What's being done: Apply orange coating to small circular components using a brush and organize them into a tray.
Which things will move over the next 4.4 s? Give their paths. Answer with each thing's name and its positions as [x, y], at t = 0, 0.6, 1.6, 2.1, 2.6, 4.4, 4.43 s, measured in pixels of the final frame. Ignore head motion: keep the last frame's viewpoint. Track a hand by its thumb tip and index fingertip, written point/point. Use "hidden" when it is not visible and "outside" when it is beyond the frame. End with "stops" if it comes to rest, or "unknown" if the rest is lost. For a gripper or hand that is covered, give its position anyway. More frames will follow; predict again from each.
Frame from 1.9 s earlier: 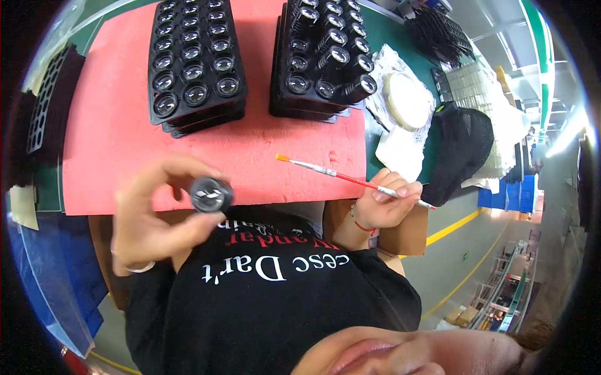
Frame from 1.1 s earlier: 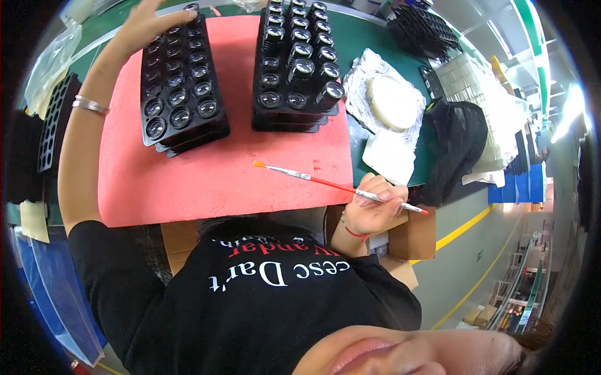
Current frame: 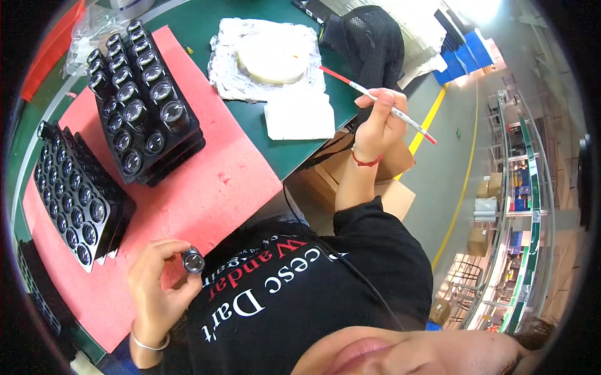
red-handled paintbrush: [364, 92] [305, 148] [263, 179] [262, 188] [264, 189] [302, 169] [291, 175]
black cylindrical lens barrel: [193, 262] [175, 234] [169, 244] [32, 180] [40, 151] hidden hidden
left hand: [188, 272]/[181, 249] [184, 250]/[169, 240] [175, 263]/[161, 240] [33, 184]/[24, 172] [40, 159]/[29, 151] [178, 246]/[160, 235] [178, 245]/[161, 234]
right hand: [392, 95]/[374, 93] [386, 129]/[363, 136] [341, 150]/[312, 160] [341, 158]/[316, 167] [341, 158]/[315, 166] [386, 137]/[363, 145] [376, 140]/[351, 150]

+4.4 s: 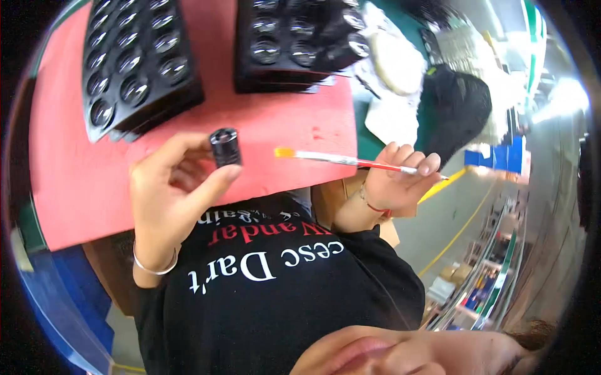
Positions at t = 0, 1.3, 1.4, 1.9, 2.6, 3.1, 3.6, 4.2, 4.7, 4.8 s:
red-handled paintbrush: [362, 163] [341, 148] [344, 151] [340, 149] [353, 157] [443, 137] [436, 124] [332, 149] stops
black cylindrical lens barrel: [225, 148] [188, 200] [146, 189] outside outside stops
black cylindrical lens barrel: outside outside outside outside outside [214, 104] [202, 157] [228, 148] stops
left hand: [229, 168]/[213, 146] [196, 228]/[181, 179] [150, 203]/[128, 155] [94, 4]/outside outside [217, 116]/[260, 70] [213, 170]/[206, 145] [228, 168]/[218, 145] [220, 171]/[222, 141] [219, 171]/[222, 139]
right hand: [444, 174]/[425, 171] [419, 164]/[398, 159] [419, 168]/[398, 162] [416, 169]/[394, 161] [425, 176]/[405, 171] [464, 164]/[451, 150] [465, 164]/[454, 154] [420, 160]/[395, 155] stops

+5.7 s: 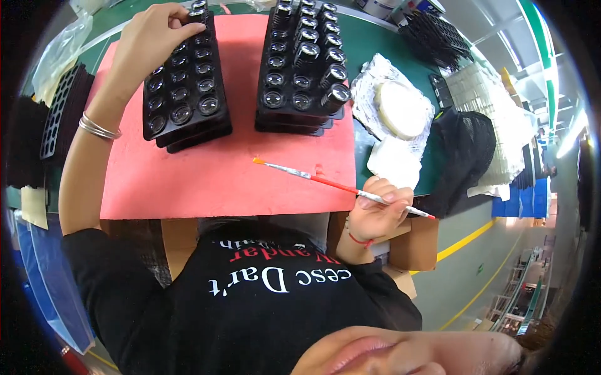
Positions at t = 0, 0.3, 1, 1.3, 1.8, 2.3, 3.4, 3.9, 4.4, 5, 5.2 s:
red-handled paintbrush: [344, 187] [344, 186] [345, 190] [347, 189] [447, 201] [447, 177] [340, 192] [347, 188] [344, 186] [346, 188] [346, 191]
black cylindrical lens barrel: [283, 15] [283, 15] [283, 15] [287, 11] [263, 29] [247, 178] [246, 170] [247, 173] [159, 37] [177, 26] [183, 25]
left hand: [201, 25]/[183, 17] [205, 19]/[186, 14] [199, 14]/[181, 10] [284, 14]/outside [227, 45]/[248, 18] [240, 190]/[246, 170] [244, 185]/[242, 167] [242, 189]/[245, 168] [163, 41]/[151, 27] [179, 29]/[161, 27] [180, 20]/[160, 22]
right hand: [410, 204]/[390, 198] [409, 205]/[389, 196] [406, 208]/[387, 199] [408, 205]/[387, 198] [470, 232]/[458, 217] [467, 188]/[454, 181] [416, 205]/[392, 199] [418, 207]/[396, 201] [412, 209]/[392, 203] [407, 212]/[388, 202] [404, 215]/[386, 202]

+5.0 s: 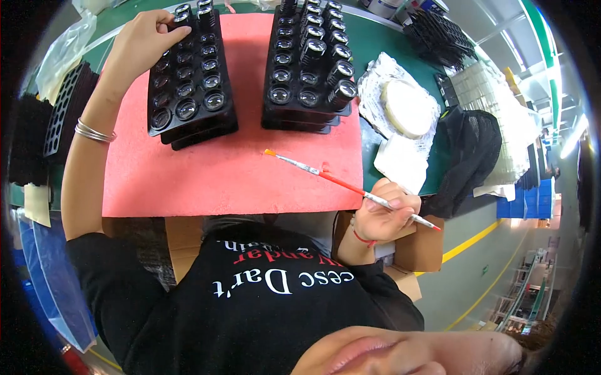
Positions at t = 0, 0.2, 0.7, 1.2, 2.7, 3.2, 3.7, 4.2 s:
red-handled paintbrush: [353, 188] [353, 191] [361, 196] [454, 168] [402, 187] [345, 199] stops
black cylindrical lens barrel: [288, 6] [288, 6] outside [212, 196] [239, 177] [250, 176] [250, 177] [248, 180]
left hand: [185, 28]/[167, 26] [186, 19]/[166, 20] [281, 6]/outside [212, 181]/[245, 153] [240, 192]/[234, 171] [245, 188]/[238, 171] [245, 189]/[239, 168] [241, 191]/[241, 168]
right hand: [415, 212]/[395, 202] [411, 216]/[393, 203] [409, 208]/[389, 201] [482, 207]/[471, 198] [456, 207]/[441, 202] [427, 213]/[403, 206] [422, 213]/[398, 205] [422, 212]/[399, 205]

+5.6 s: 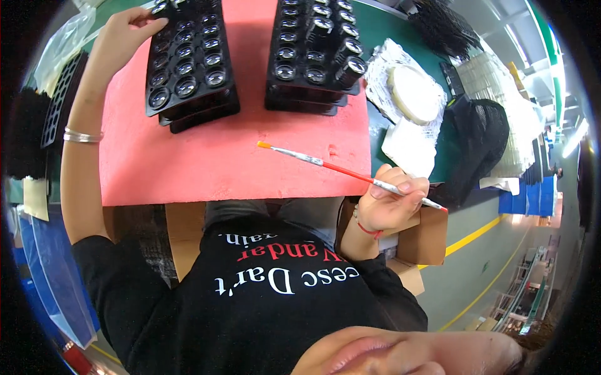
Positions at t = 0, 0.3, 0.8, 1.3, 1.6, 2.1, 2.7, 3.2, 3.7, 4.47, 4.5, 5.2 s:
red-handled paintbrush: [353, 173] [357, 181] [370, 185] [463, 155] [460, 154] [359, 183] [343, 174] [351, 173] [357, 174] [352, 174] [353, 173] [460, 170]
black cylindrical lens barrel: [161, 12] [165, 12] [175, 11] [187, 10] stops
black cylindrical lens barrel: [319, 31] [319, 31] [280, 27] [235, 162] [234, 154] [250, 150] [248, 154] [248, 153] [207, 51] [217, 6] stops
left hand: [172, 16]/[158, 16] [248, 5]/outside [304, 40]/[296, 16] [238, 171]/[244, 150] [234, 166]/[237, 143] [248, 161]/[240, 144] [240, 166]/[239, 143] [236, 165]/[243, 142] [199, 80]/[187, 46] [219, 8]/[196, 5] [223, 3]/outside [317, 18]/outside
right hand: [427, 198]/[406, 189] [427, 198]/[405, 190] [445, 198]/[424, 195] [485, 169]/[472, 163] [484, 168]/[470, 164] [445, 202]/[422, 195] [426, 193]/[402, 186] [428, 192]/[405, 186] [429, 192]/[408, 188] [424, 190]/[401, 187] [423, 190]/[401, 187] [480, 205]/[468, 191]

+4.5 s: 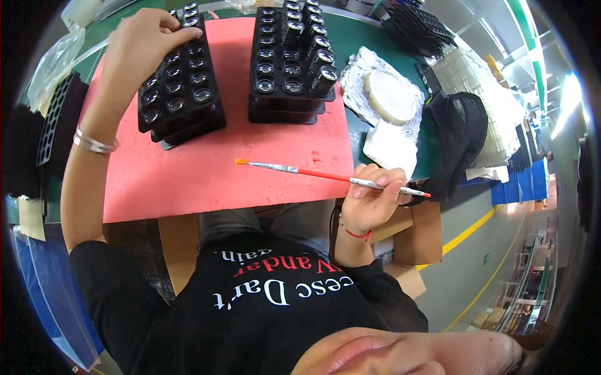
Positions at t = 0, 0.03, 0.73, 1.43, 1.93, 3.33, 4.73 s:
red-handled paintbrush: [333, 177] [335, 177] [441, 160] [433, 143] [348, 177] [346, 175] [451, 167]
black cylindrical lens barrel: [293, 33] [293, 33] [284, 21] [239, 170] [252, 166] [163, 40] hidden
black cylindrical lens barrel: [324, 81] [324, 81] [324, 81] [324, 81] [324, 81] [324, 81] [312, 121]
left hand: [193, 30]/[172, 28] [196, 25]/[173, 23] [284, 31]/[278, 12] [242, 186]/[241, 166] [256, 179]/[249, 163] [166, 45]/[155, 35] [285, 129]/[298, 103]
right hand: [406, 183]/[383, 183] [405, 183]/[383, 183] [465, 189]/[451, 178] [466, 173]/[456, 168] [425, 183]/[403, 181] [418, 190]/[395, 188] [473, 188]/[462, 179]

